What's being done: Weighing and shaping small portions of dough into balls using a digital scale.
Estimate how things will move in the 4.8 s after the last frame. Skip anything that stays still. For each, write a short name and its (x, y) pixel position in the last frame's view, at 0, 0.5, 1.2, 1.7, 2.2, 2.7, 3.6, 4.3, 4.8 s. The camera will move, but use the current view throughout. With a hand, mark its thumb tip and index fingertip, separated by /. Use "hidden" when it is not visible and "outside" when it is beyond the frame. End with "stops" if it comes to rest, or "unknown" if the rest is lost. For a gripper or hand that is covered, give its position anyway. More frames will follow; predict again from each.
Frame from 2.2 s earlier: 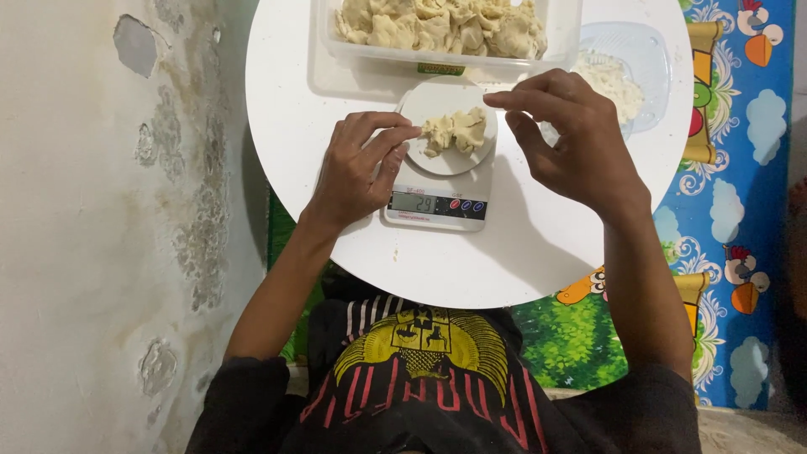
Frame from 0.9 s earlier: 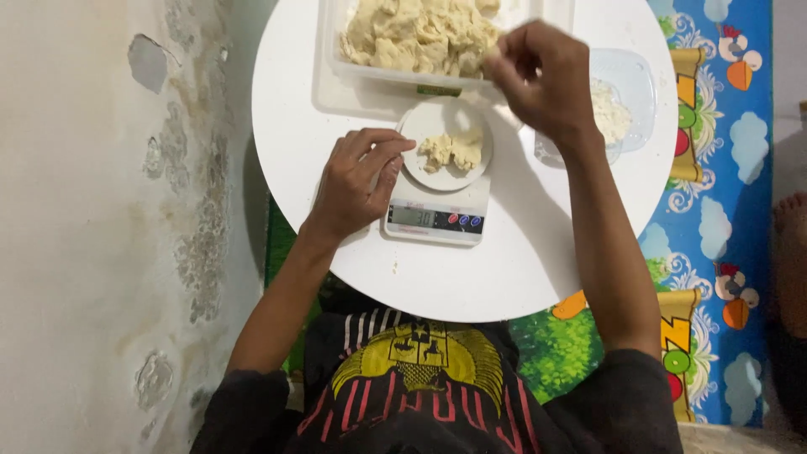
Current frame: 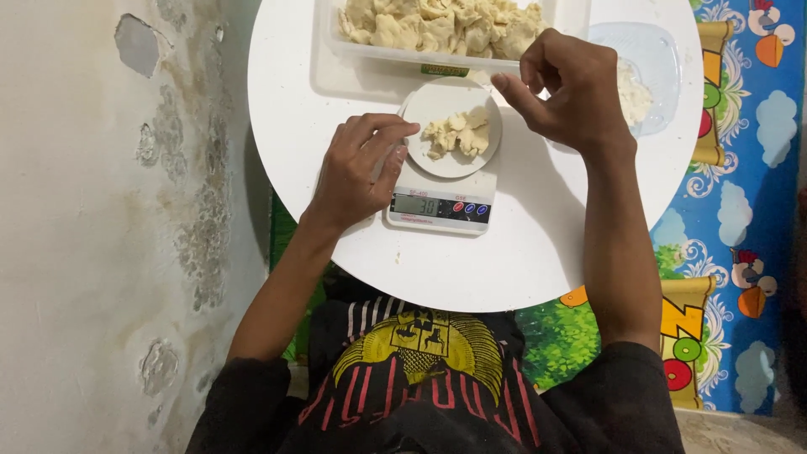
pale dough portion: (456, 135) (445, 146) (502, 113) (473, 79) (454, 76) (480, 88) (454, 138) (476, 133) (458, 108)
left hand: (401, 147)/(413, 129) (392, 136)/(405, 109) (451, 153)/(463, 108) (471, 124)/(482, 42) (452, 83)/(443, 77) (483, 137)/(489, 42) (478, 141)/(491, 74) (490, 149)/(508, 94) (449, 102)/(489, 62)
right hand: (498, 75)/(535, 88) (418, 161)/(433, 144) (519, 57)/(492, 68) (494, 69)/(476, 34) (473, 81)/(471, 80) (490, 83)/(488, 85) (464, 103)/(463, 136) (484, 88)/(446, 126) (447, 133)/(473, 105)

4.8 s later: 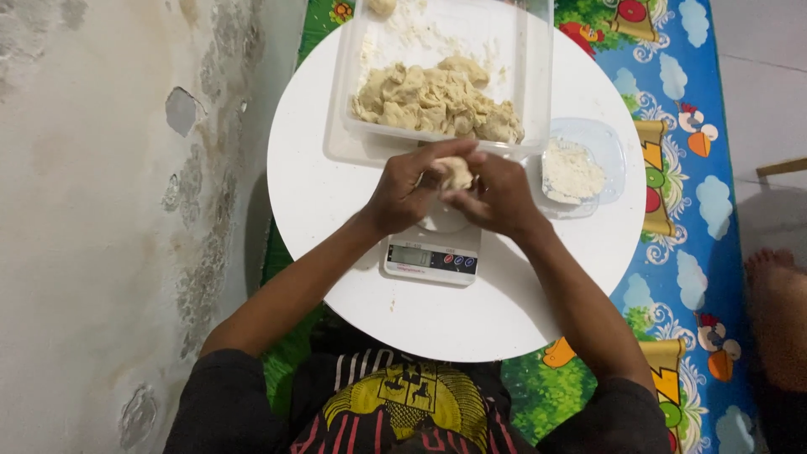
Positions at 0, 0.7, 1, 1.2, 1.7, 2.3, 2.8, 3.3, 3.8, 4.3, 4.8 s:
pale dough portion: (454, 174) (450, 180) (467, 163) (456, 180) (449, 161) (443, 163) (446, 162) (433, 166) (447, 176) (440, 173) (438, 170)
left hand: (445, 170)/(475, 143) (453, 191)/(456, 164) (457, 198)/(485, 128) (465, 197)/(476, 159) (444, 155)/(470, 146) (440, 150)/(457, 137) (429, 129)/(461, 148) (456, 164)/(451, 184) (446, 145)/(484, 158) (438, 144)/(440, 180) (468, 181)/(445, 193)
right hand: (440, 196)/(461, 175) (439, 209)/(460, 201) (473, 170)/(482, 186) (466, 179)/(474, 204) (444, 179)/(461, 149) (461, 162)/(463, 155) (434, 177)/(448, 133) (448, 178)/(433, 133) (434, 180)/(442, 155) (428, 191)/(435, 140) (445, 173)/(437, 142)

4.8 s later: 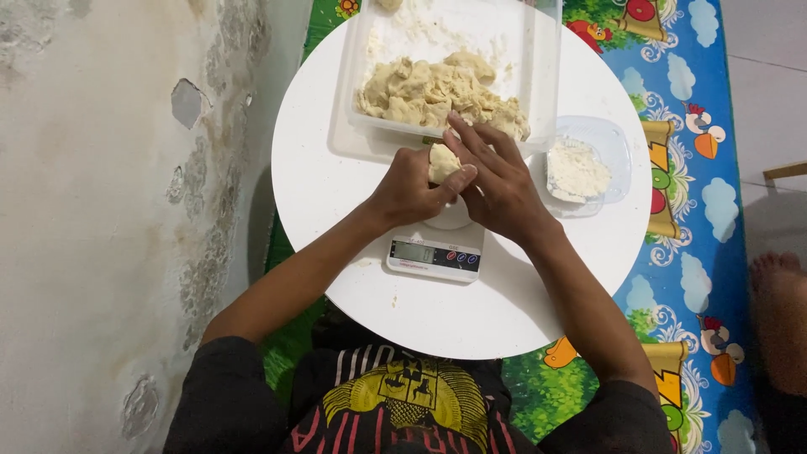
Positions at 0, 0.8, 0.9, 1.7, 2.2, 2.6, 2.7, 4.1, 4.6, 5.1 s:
pale dough portion: (443, 164) (449, 171) (448, 167) (465, 159) (452, 156) (449, 10) (442, 2) hidden outside outside
left hand: (473, 175)/(449, 188) (447, 150)/(447, 180) (447, 144)/(452, 176) (455, 143)/(487, 155) (463, 168)/(470, 146) (405, 116)/(412, 90) (398, 114)/(408, 91) (411, 122)/(418, 104) (414, 120)/(423, 103) (404, 113)/(414, 98)
right hand: (450, 167)/(442, 135) (437, 179)/(439, 150) (435, 178)/(441, 140) (442, 170)/(454, 134) (447, 167)/(444, 134) (435, 25)/(441, 5) (428, 17)/(431, 1) outside outside outside

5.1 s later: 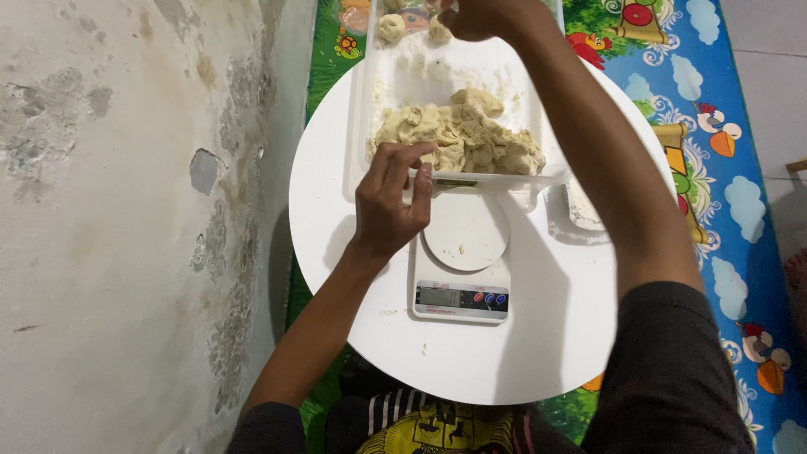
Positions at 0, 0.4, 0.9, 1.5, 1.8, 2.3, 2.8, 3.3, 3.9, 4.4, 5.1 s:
pale dough portion: hidden hidden hidden (405, 131) (431, 104) (469, 62) (498, 200) (482, 204) (467, 220) stops
left hand: (421, 164)/(431, 149) (378, 151)/(375, 116) (384, 161)/(386, 119) (386, 147)/(396, 103) (393, 143)/(395, 95) (395, 148)/(410, 112) (494, 226)/(501, 165) (481, 217)/(470, 192) (413, 149)/(413, 144) (414, 150)/(414, 132) (429, 163)/(429, 154)
right hand: (446, 9)/(429, 12) (423, 163)/(396, 92) (419, 162)/(402, 114) (396, 138)/(415, 141) (412, 116)/(433, 117) (463, 54)/(479, 60) (509, 174)/(524, 162) (470, 219)/(483, 190) (466, 226)/(477, 204) (534, 192)/(511, 179) (495, 207)/(495, 198)

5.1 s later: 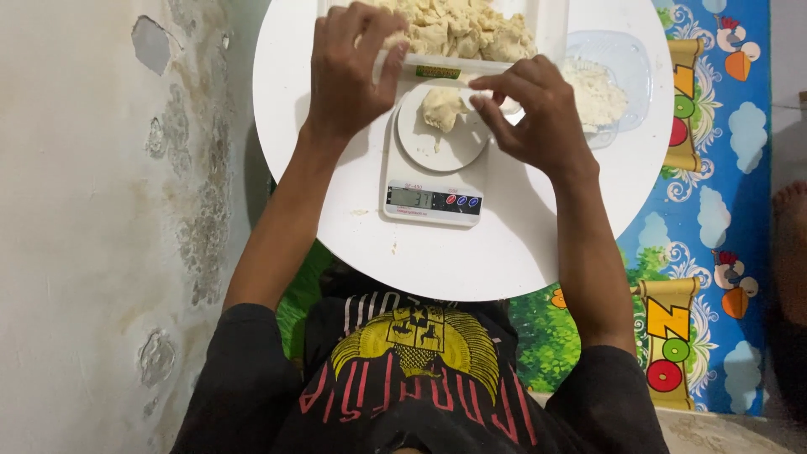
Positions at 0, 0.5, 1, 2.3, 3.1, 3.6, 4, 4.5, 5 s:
pale dough portion: (443, 108) (438, 108) (449, 110) (441, 135) (441, 135) hidden hidden hidden (476, 106)
left hand: (401, 42)/(401, 31) (448, 132)/(443, 94) (451, 116)/(453, 97) (417, 61)/(416, 65) (420, 70)/(420, 72) (416, 60)/(425, 63) (420, 63)/(424, 70) (437, 83)/(437, 79) (469, 127)/(485, 78)
right hand: (473, 100)/(473, 89) (453, 125)/(457, 97) (465, 111)/(469, 110) (487, 112)/(471, 100) (486, 94)/(474, 78) (408, 144)/(419, 139) (518, 107)/(471, 140) (549, 63)/(521, 128) (516, 71)/(465, 38)

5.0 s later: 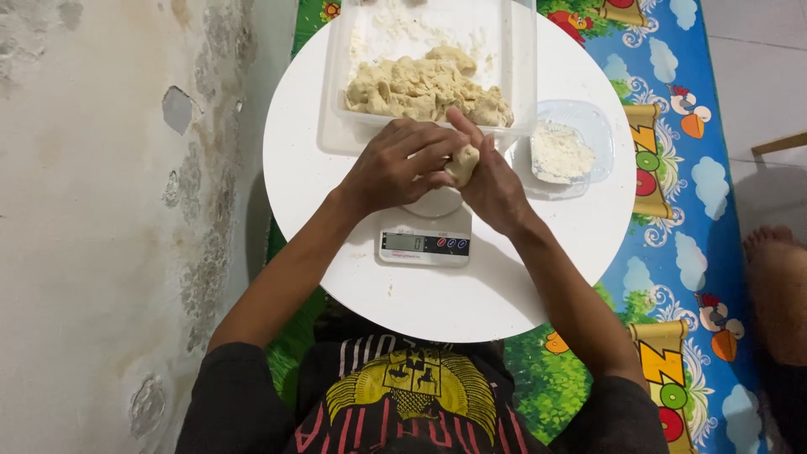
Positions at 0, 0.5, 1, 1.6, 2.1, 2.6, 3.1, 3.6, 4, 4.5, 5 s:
pale dough portion: (463, 164) (455, 171) (446, 162) (461, 162) (456, 167) (444, 188) (421, 159) (456, 158) (450, 156) (456, 165) (447, 161)
left hand: (457, 181)/(469, 141) (461, 168)/(462, 152) (446, 148)/(462, 132) (458, 188)/(471, 143) (436, 162)/(467, 141) (469, 211)/(472, 167) (428, 145)/(434, 156) (440, 158)/(472, 142) (441, 153)/(453, 172) (452, 158)/(465, 159) (457, 181)/(463, 148)
right hand: (496, 136)/(451, 109) (512, 150)/(479, 103) (457, 165)/(430, 170) (460, 155)/(448, 198) (443, 185)/(463, 185) (471, 175)/(470, 203) (452, 169)/(448, 146) (434, 171)/(452, 132) (427, 175)/(457, 120) (436, 168)/(447, 141) (437, 170)/(449, 122)

